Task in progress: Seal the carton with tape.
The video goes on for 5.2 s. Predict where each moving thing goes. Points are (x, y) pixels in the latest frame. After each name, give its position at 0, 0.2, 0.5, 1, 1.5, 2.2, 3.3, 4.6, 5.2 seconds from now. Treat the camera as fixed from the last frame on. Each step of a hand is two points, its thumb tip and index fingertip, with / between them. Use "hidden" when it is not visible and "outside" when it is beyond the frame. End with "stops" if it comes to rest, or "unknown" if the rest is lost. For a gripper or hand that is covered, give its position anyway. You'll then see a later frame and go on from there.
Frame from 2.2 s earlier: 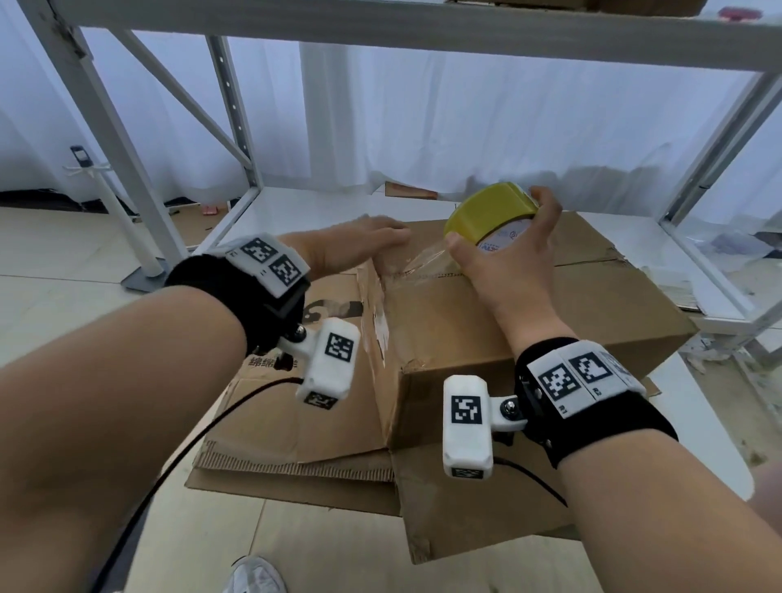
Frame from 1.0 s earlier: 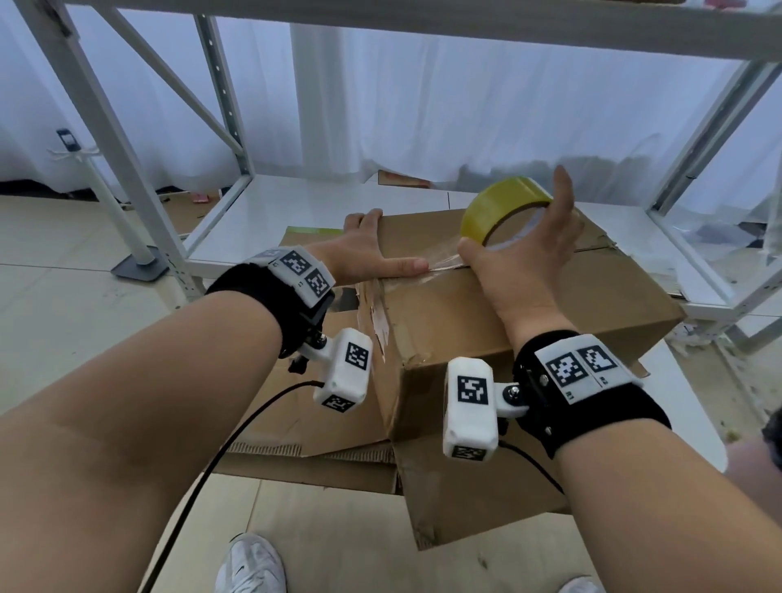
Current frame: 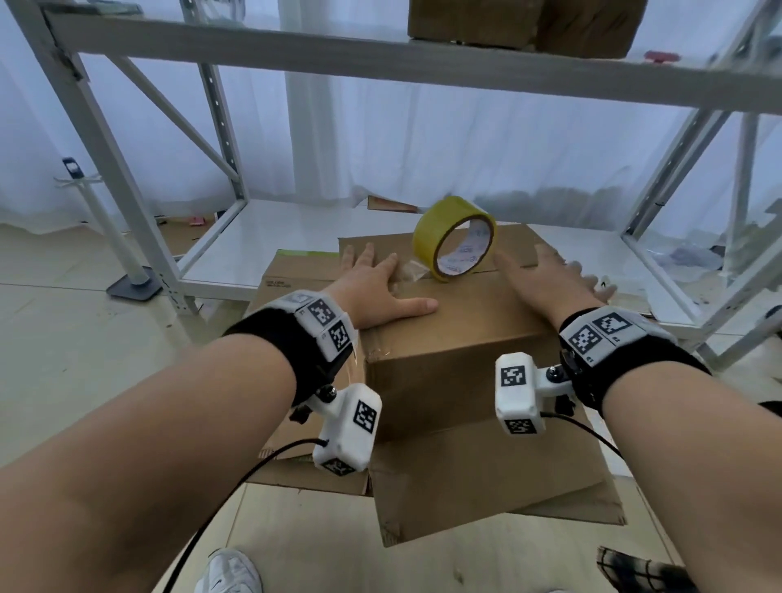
brown cardboard carton: (462, 340) (442, 326) (413, 329) (409, 329) (409, 329) (409, 329) (409, 329) (385, 334) (397, 333)
yellow tape roll: (453, 238) (453, 238) (453, 238) (453, 238) (427, 234) (429, 247) (447, 241) (410, 252) (460, 248)
left hand: (437, 306)/(394, 253) (408, 288)/(367, 242) (371, 296)/(351, 253) (374, 291)/(356, 267) (367, 287)/(345, 245) (387, 287)/(351, 243) (398, 300)/(364, 254) (382, 331)/(352, 263) (388, 302)/(359, 255)
right hand: (496, 245)/(536, 246) (485, 261)/(531, 242) (450, 286)/(487, 249) (305, 214)/(341, 167) (406, 235)/(429, 218) (409, 249)/(428, 236) (430, 200)/(460, 207) (396, 198)/(411, 211) (430, 238)/(449, 237)

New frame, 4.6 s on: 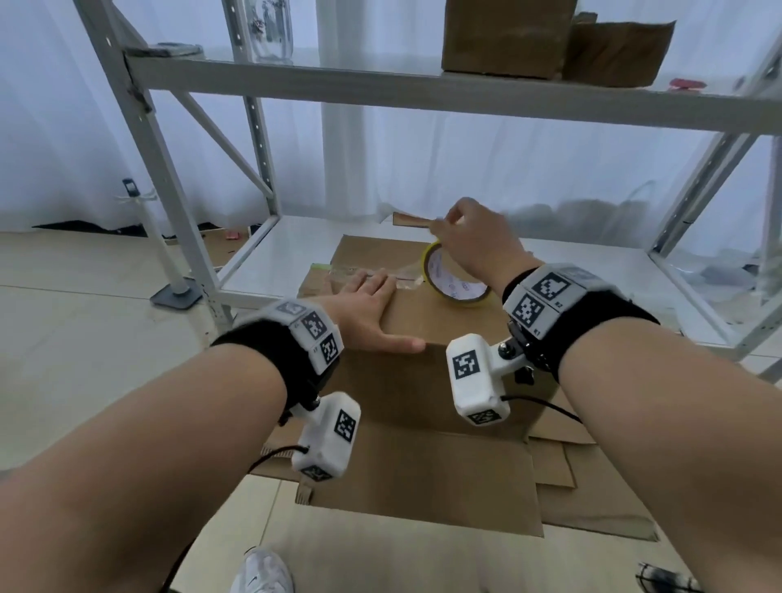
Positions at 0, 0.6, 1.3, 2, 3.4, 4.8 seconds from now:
brown cardboard carton: (422, 345) (432, 344) (437, 344) stops
yellow tape roll: (457, 270) (503, 270) (482, 276) (499, 273) (543, 278) (557, 272)
left hand: (421, 342)/(391, 278) (426, 314)/(397, 270) (461, 315)/(436, 272) (420, 299)/(380, 260) (465, 312)/(433, 270) (512, 321)/(472, 272)
right hand: (436, 220)/(448, 231) (466, 256)/(483, 255) (449, 240)/(462, 248) (473, 233)/(484, 229) (510, 252)/(533, 256) (554, 232)/(577, 242)

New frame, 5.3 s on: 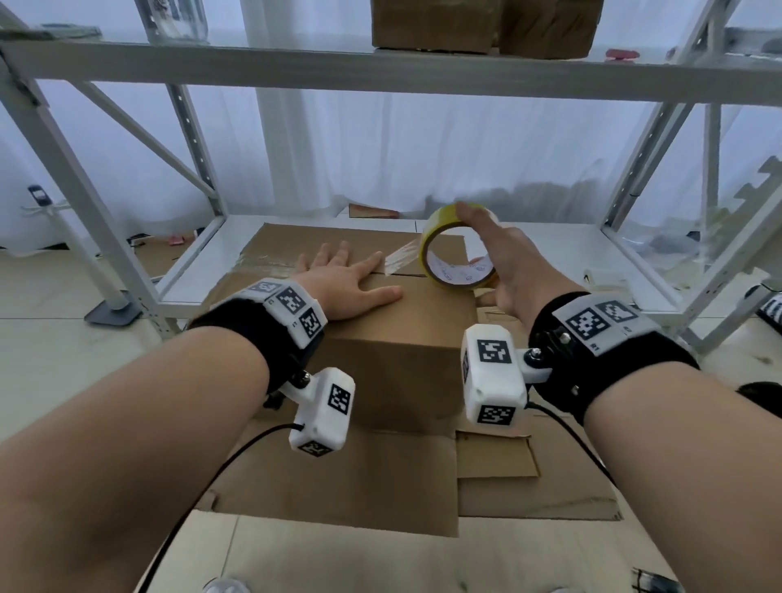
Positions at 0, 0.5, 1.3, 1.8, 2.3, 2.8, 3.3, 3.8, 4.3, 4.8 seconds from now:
brown cardboard carton: (352, 336) (340, 338) (342, 338) (342, 338) (342, 338) (342, 338) (342, 338) (342, 338) (342, 338) (344, 315)
yellow tape roll: (459, 247) (432, 260) (480, 264) (480, 269) (493, 280) (492, 281) (490, 295) (503, 290) (509, 293) (468, 315)
left hand: (401, 290)/(381, 253) (363, 295)/(327, 255) (389, 305)/(371, 262) (404, 313)/(376, 261) (406, 308)/(376, 260) (448, 312)/(414, 261) (362, 295)/(338, 255) (384, 291)/(343, 253) (488, 339)/(430, 266) (412, 336)/(381, 258)
right hand: (451, 193)/(469, 228) (411, 210)/(420, 227) (440, 246)/(469, 241) (441, 240)/(468, 242) (445, 257)/(474, 252) (451, 246)/(478, 247) (438, 261)/(477, 272) (448, 259)/(490, 266) (469, 249)/(501, 265) (439, 267)/(470, 275)

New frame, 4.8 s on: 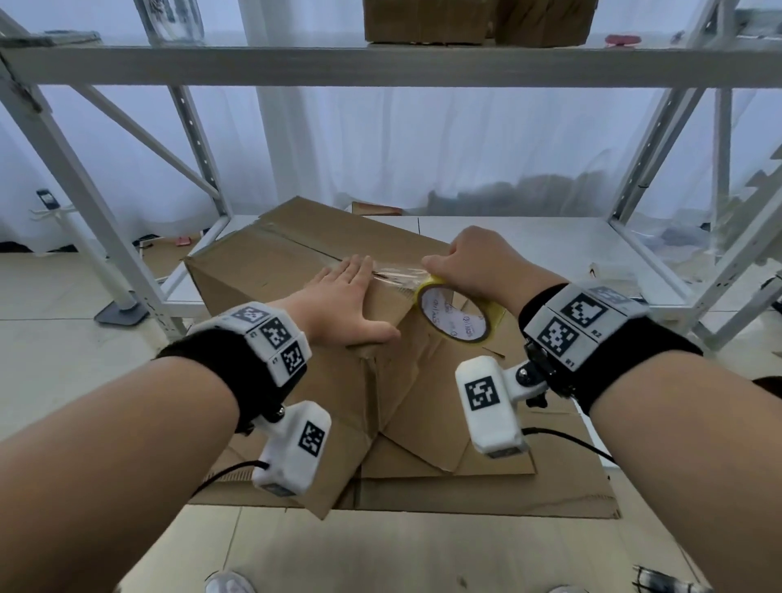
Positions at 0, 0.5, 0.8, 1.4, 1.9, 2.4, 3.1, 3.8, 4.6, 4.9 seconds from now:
brown cardboard carton: (336, 312) (333, 311) (337, 309) (358, 302) (358, 301) (358, 301) (358, 301) (362, 300) (358, 299) (355, 281)
yellow tape roll: (457, 309) (470, 328) (475, 313) (477, 332) (477, 334) (470, 350) (465, 352) (456, 363) (392, 375) (392, 375)
left hand: (400, 331)/(372, 254) (412, 331)/(389, 263) (414, 327)/(397, 260) (428, 324)/(422, 252) (421, 321)/(402, 255) (421, 319)/(421, 262) (423, 316)/(426, 263) (440, 302)/(425, 269) (384, 312)/(344, 254) (371, 285)/(320, 242)
right hand: (428, 261)/(458, 269) (430, 283)/(466, 297) (442, 267)/(471, 284) (441, 266)/(464, 278) (437, 280)/(446, 292) (433, 294)/(447, 311) (424, 300)/(478, 265) (449, 282)/(460, 303) (427, 276)/(427, 270) (422, 258)/(418, 243)

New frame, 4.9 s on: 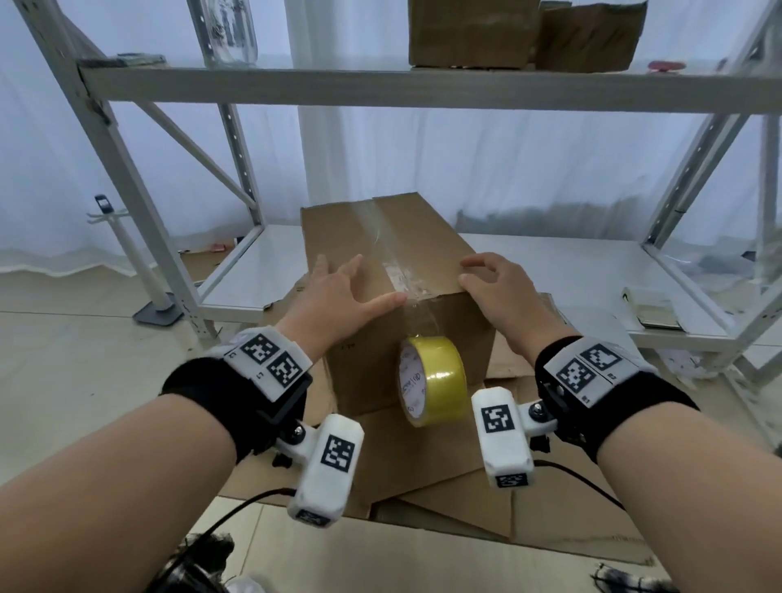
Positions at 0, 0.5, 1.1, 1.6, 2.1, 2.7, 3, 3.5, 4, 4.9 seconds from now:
brown cardboard carton: (393, 293) (417, 303) stops
yellow tape roll: (431, 380) (431, 380) (431, 380) (416, 393) stops
black-handled scissors: (574, 347) (574, 347) (574, 347) (574, 347) (574, 347) (574, 347) (574, 347) (574, 347) (574, 347) (596, 341)
left hand: (410, 298)/(360, 254) (409, 292)/(408, 266) (429, 313)/(429, 284) (433, 317)/(441, 287) (434, 328)/(441, 285) (435, 343)/(438, 276) (426, 331)/(427, 277) (413, 312)/(414, 302) (408, 316)/(379, 261) (567, 332)/(566, 303)
right hand: (460, 275)/(455, 259) (463, 291)/(461, 275) (469, 289)/(470, 300) (416, 366)/(421, 375) (412, 353)/(429, 367) (430, 318)/(458, 323) (417, 349)/(422, 277) (419, 324)/(415, 281) (443, 307)/(475, 270) (603, 366)/(593, 364)

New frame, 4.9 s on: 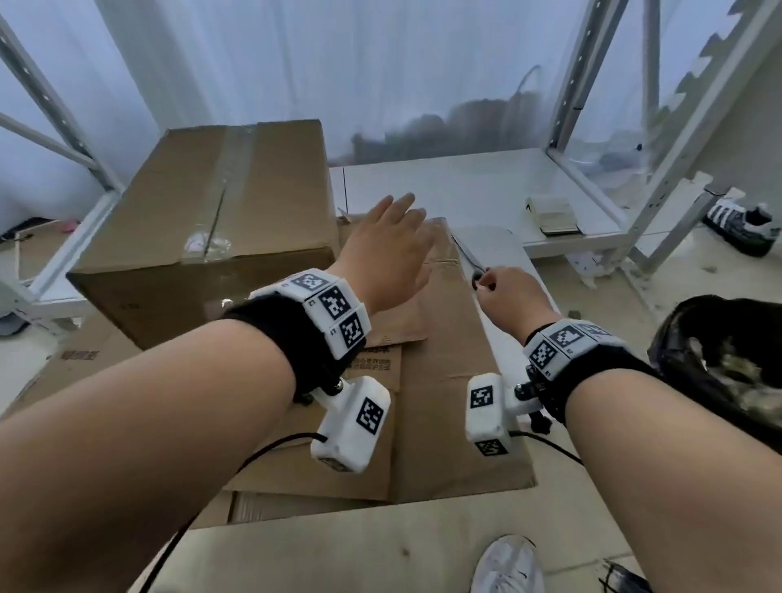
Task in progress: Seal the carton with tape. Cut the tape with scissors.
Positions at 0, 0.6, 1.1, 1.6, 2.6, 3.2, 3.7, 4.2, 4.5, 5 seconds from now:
yellow tape roll: (212, 391) (212, 391) (212, 391) (212, 391) (212, 391) (212, 391) (188, 395) (195, 396) (191, 395) (186, 393)
black-handled scissors: (474, 264) (479, 270) (491, 293) (491, 259) (194, 225) (194, 216) (270, 345) (307, 360) (318, 345) (286, 339)
left hand: (432, 261)/(432, 227) (433, 279)/(424, 278) (435, 287)/(428, 288) (436, 255)/(446, 257) (214, 292)/(208, 229) (211, 270)/(224, 237) (219, 324)/(184, 310) (222, 325)/(203, 292) (219, 328)/(207, 289) (219, 332)/(210, 294)
right hand: (486, 290)/(480, 289) (492, 288)/(487, 291) (506, 310)/(523, 292) (504, 278)/(514, 256) (248, 245)/(254, 210) (240, 246)/(249, 214) (296, 378)/(302, 343) (322, 375)/(342, 353) (336, 356)/(356, 341) (320, 343)/(322, 332)

